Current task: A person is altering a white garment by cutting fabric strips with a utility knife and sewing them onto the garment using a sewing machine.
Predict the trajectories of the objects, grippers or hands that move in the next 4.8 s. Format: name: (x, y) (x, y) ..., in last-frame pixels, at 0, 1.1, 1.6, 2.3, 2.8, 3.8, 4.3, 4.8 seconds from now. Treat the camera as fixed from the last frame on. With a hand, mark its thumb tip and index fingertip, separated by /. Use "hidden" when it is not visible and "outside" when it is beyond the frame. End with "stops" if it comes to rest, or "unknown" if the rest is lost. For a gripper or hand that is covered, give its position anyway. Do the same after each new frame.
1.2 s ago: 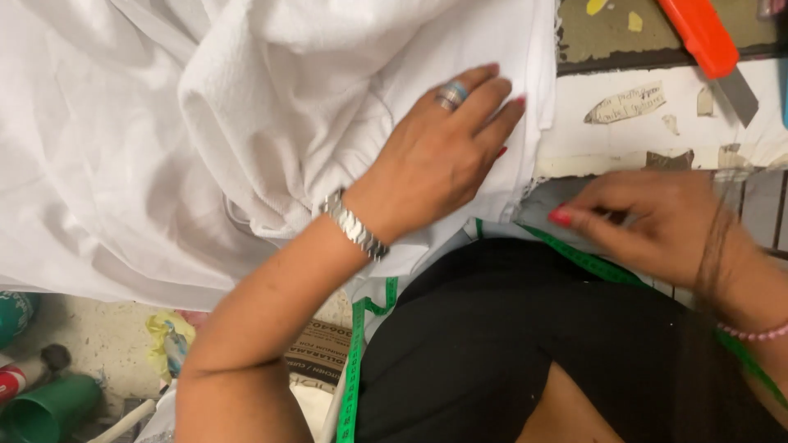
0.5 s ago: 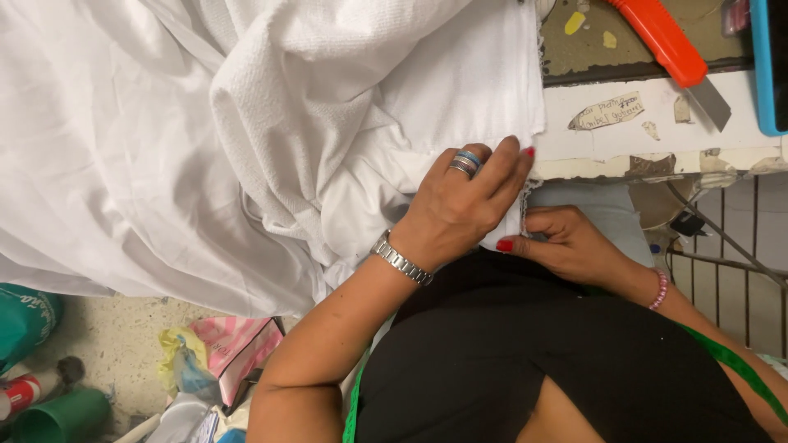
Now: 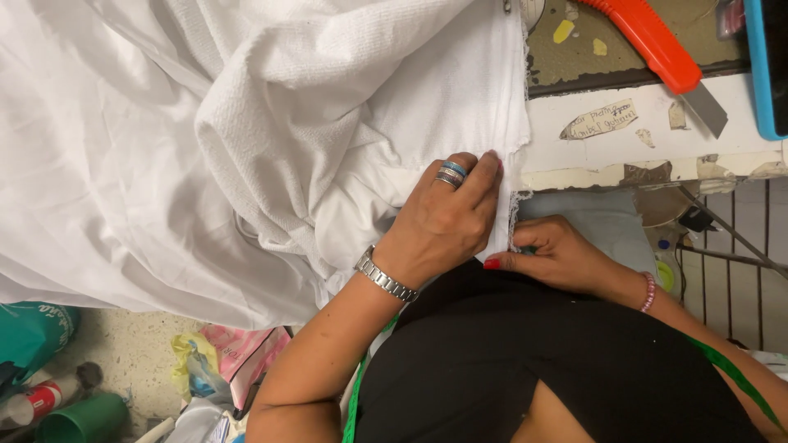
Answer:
white garment: (277, 145) (278, 142) (286, 148) (275, 118) (276, 105) (289, 129) (283, 143) (271, 131)
left hand: (494, 188)/(495, 174) (513, 193)/(500, 165) (497, 187)/(499, 176) (505, 152)/(511, 113) (503, 123)/(511, 78) (496, 112)/(487, 121) (514, 162)/(513, 122) (540, 218)/(511, 159)
right hand: (504, 260)/(503, 259) (531, 153)/(530, 141) (518, 161)/(510, 142) (531, 120)/(520, 100) (527, 91)/(523, 64) (558, 234)/(566, 227) (527, 253)/(528, 265) (538, 153)/(518, 109)

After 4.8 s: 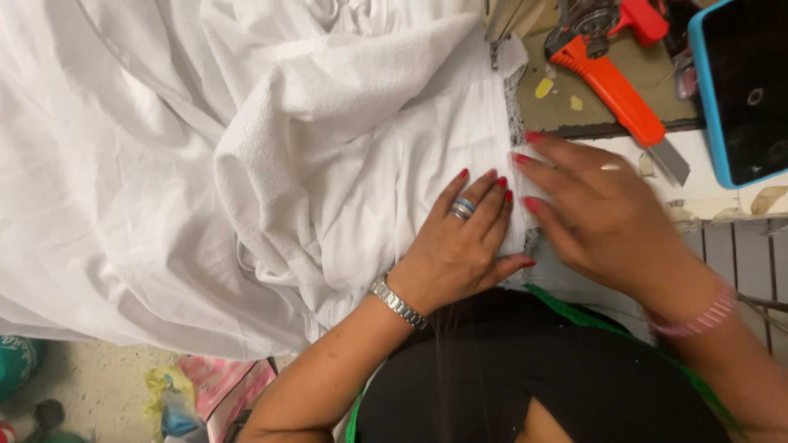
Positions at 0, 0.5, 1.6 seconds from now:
white garment: (283, 172) (290, 169) (283, 135)
left hand: (536, 260)/(508, 204) (504, 227)/(511, 203) (512, 124)/(493, 108)
right hand: (533, 200)/(516, 161) (583, 209)/(574, 186) (520, 186)/(506, 181)

